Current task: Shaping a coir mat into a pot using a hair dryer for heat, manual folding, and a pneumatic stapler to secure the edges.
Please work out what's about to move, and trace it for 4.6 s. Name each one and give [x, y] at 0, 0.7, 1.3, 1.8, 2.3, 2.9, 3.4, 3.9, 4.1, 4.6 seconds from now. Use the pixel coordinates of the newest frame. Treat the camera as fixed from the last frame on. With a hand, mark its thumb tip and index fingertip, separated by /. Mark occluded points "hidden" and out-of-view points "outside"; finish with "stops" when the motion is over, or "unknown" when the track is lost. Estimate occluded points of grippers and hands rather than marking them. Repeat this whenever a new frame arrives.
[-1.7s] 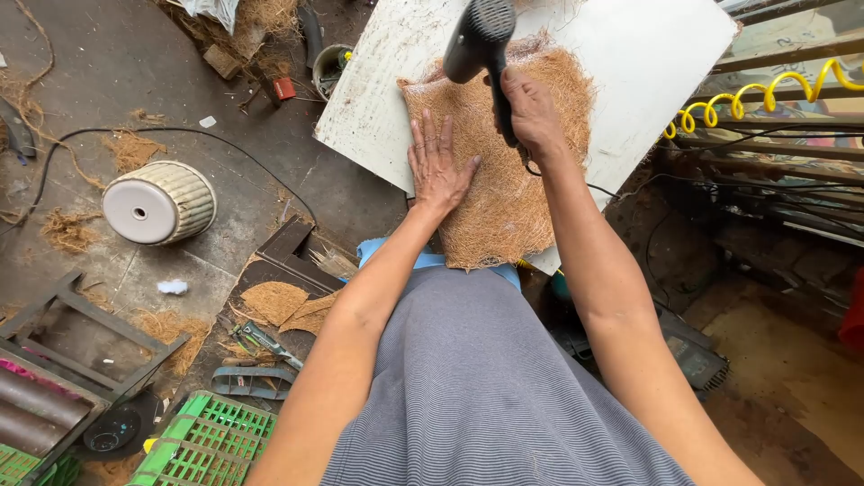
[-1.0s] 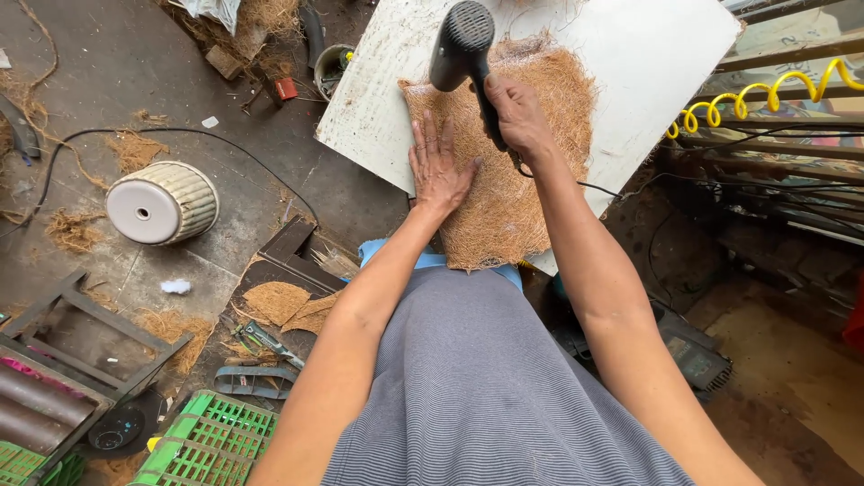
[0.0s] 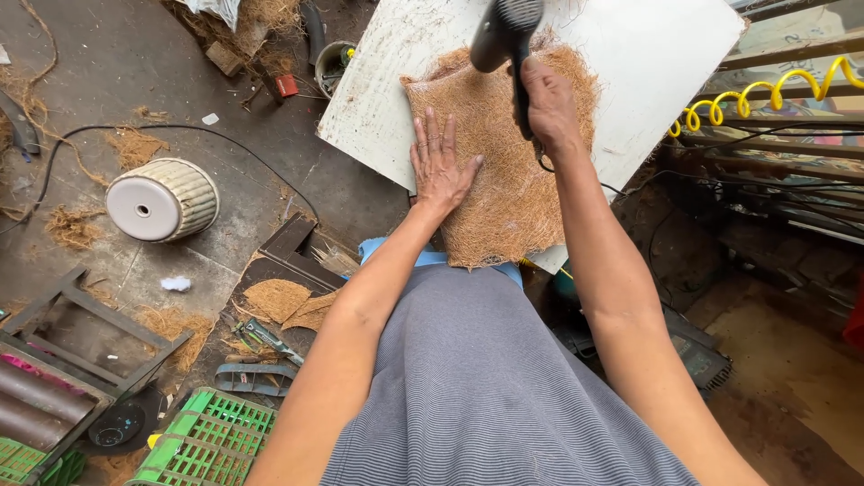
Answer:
black hair dryer: [509, 35] [498, 38] [473, 43] [582, 27] [543, 29] [456, 38] [472, 39] [548, 25] [566, 24] [499, 35]
right hand: [527, 61]/[509, 84] [514, 65]/[502, 89] [493, 73]/[484, 103] [601, 48]/[571, 66] [563, 53]/[542, 73] [478, 63]/[480, 100] [492, 64]/[479, 90] [570, 45]/[547, 67] [590, 40]/[564, 65] [521, 58]/[504, 83]

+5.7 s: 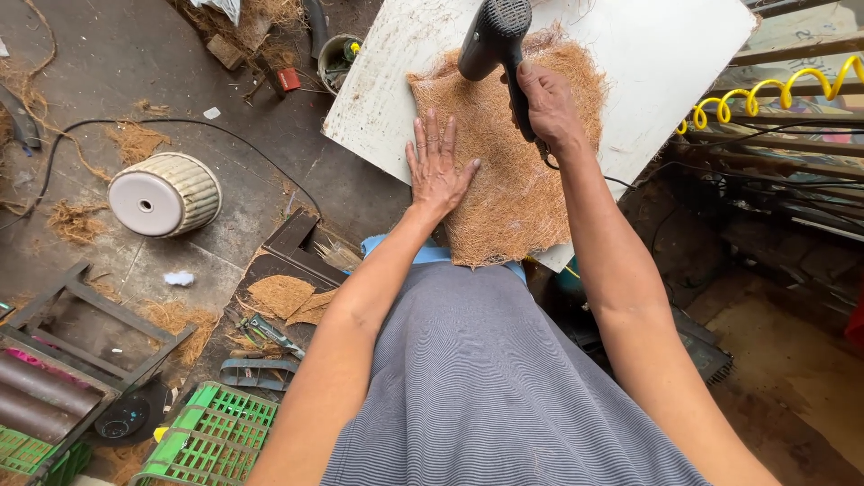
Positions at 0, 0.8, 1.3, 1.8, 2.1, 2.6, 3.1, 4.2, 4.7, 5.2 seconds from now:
black hair dryer: [498, 40] [497, 39] [501, 39] [584, 25] [666, 48] stops
brown coir mat: [508, 155] [508, 156] [509, 153] [514, 149] [524, 150] [524, 140] [512, 139] stops
left hand: [479, 160]/[451, 117] [490, 128]/[469, 81] [483, 131]/[461, 86] [491, 118]/[471, 73] [493, 112]/[474, 70] [479, 94]/[462, 66] [465, 101]/[452, 70] [462, 83]/[446, 78] [455, 86]/[417, 53] [425, 83]/[411, 72]
right hand: [524, 64]/[504, 90] [521, 66]/[512, 98] [523, 66]/[506, 88] [600, 47]/[585, 67] [661, 73]/[663, 68] [653, 85]/[673, 72] [475, 87]/[484, 69] [469, 61]/[468, 43] [455, 66]/[453, 64] [456, 65]/[455, 69]

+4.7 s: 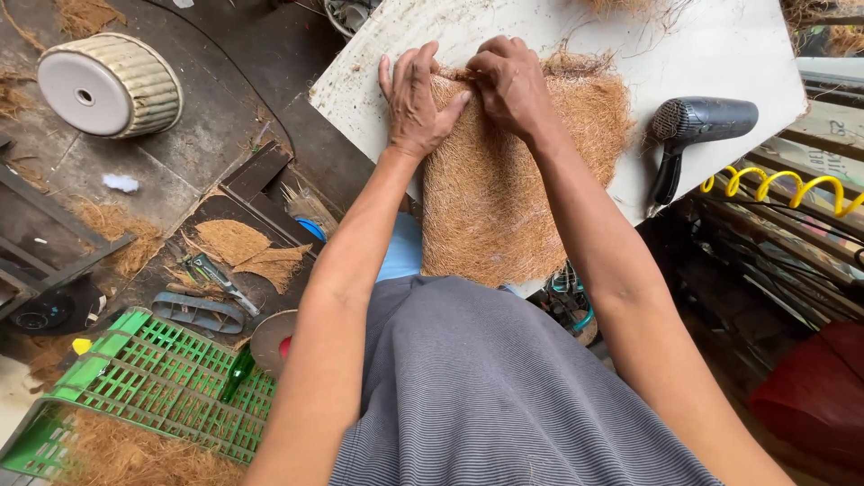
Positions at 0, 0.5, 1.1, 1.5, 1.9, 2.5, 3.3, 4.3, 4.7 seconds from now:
left hand: [467, 94]/[432, 45] [433, 83]/[420, 65] [423, 81]/[421, 63] [424, 79]/[428, 69] [418, 78]/[426, 75] [431, 80]/[436, 83] [473, 103]/[472, 76] [505, 95]/[515, 91] [525, 100]/[548, 82]
right hand: [472, 74]/[471, 69] [474, 73]/[472, 77] [477, 78]/[474, 82] [457, 83]/[460, 84] [451, 81]/[452, 83] [492, 73]/[484, 69] [518, 84]/[518, 73] [565, 117]/[569, 86] [564, 115]/[571, 95]

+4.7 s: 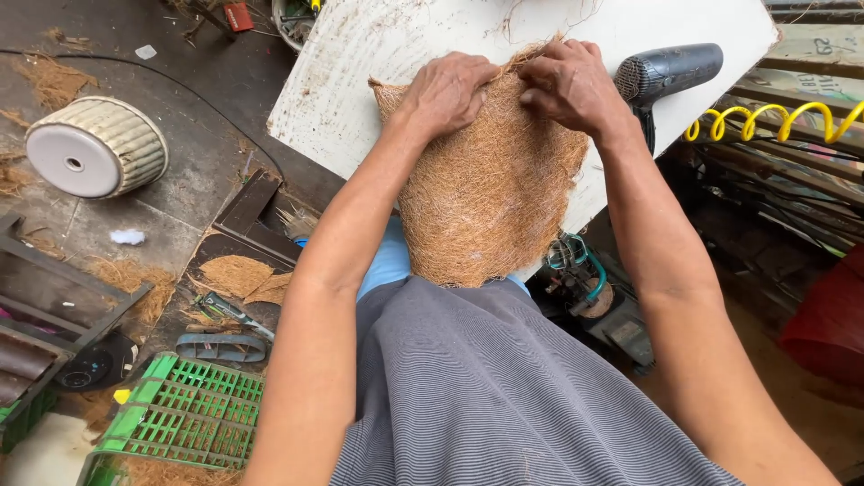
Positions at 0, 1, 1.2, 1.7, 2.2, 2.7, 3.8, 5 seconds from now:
brown coir mat: [486, 169] [489, 170] [494, 168] [503, 169] [499, 173] [496, 178] [480, 182] [416, 137]
left hand: [478, 91]/[497, 69] [476, 88]/[497, 82] [483, 92]/[514, 58] [510, 91]/[526, 59] [497, 101]/[513, 63] [446, 105]/[446, 82] [387, 214]/[385, 157] [297, 154]/[310, 142]
right hand: [518, 100]/[522, 78] [559, 87]/[578, 91] [561, 80]/[568, 84] [562, 68]/[584, 72] [564, 74]/[557, 68] [561, 72]/[563, 68] unknown

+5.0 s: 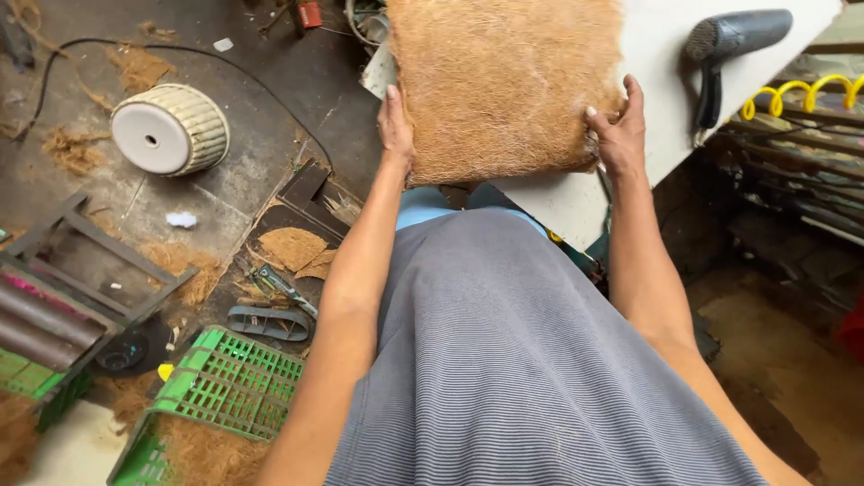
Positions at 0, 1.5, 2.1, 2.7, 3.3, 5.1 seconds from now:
brown coir mat: [502, 78] [550, 89] [489, 88] [509, 138] [531, 127] [662, 142]
left hand: [393, 91]/[397, 91] [555, 117]/[549, 64] [467, 183]/[451, 181] [507, 193]/[480, 191] [492, 172]/[449, 158] [639, 214]/[560, 165]
right hand: [589, 112]/[625, 79] [605, 193]/[610, 181] [586, 160]/[582, 157] [621, 138]/[612, 111] [614, 146]/[620, 148] [850, 43]/outside

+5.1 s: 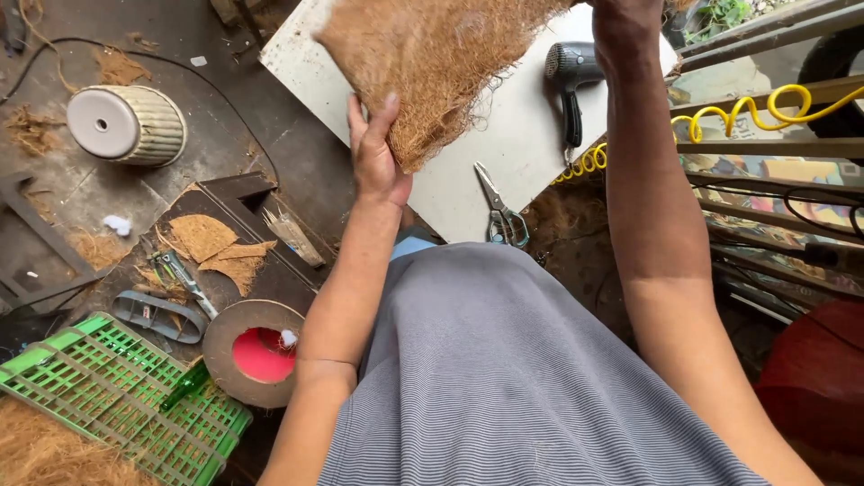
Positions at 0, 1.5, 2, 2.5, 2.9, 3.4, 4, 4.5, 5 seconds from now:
brown coir mat: [432, 54] [418, 48] [414, 52] [409, 52] [419, 43] [435, 66] [431, 89] [435, 101] [427, 104]
pneumatic spray gun with canister: hidden hidden hidden [836, 107] [587, 152] [553, 164] [527, 187] [527, 175] [549, 134]
yellow coiled air hose: [715, 121] hidden hidden [628, 192] [572, 224] [556, 227] [557, 237] [557, 245] [554, 228]
left hand: [396, 103]/[365, 86] [424, 88]/[377, 99] [398, 80]/[342, 94] [392, 77]/[344, 103] [422, 51]/[361, 85] [427, 79]/[365, 101] [425, 102]/[365, 117] [424, 112]/[364, 121] [418, 113]/[361, 123]

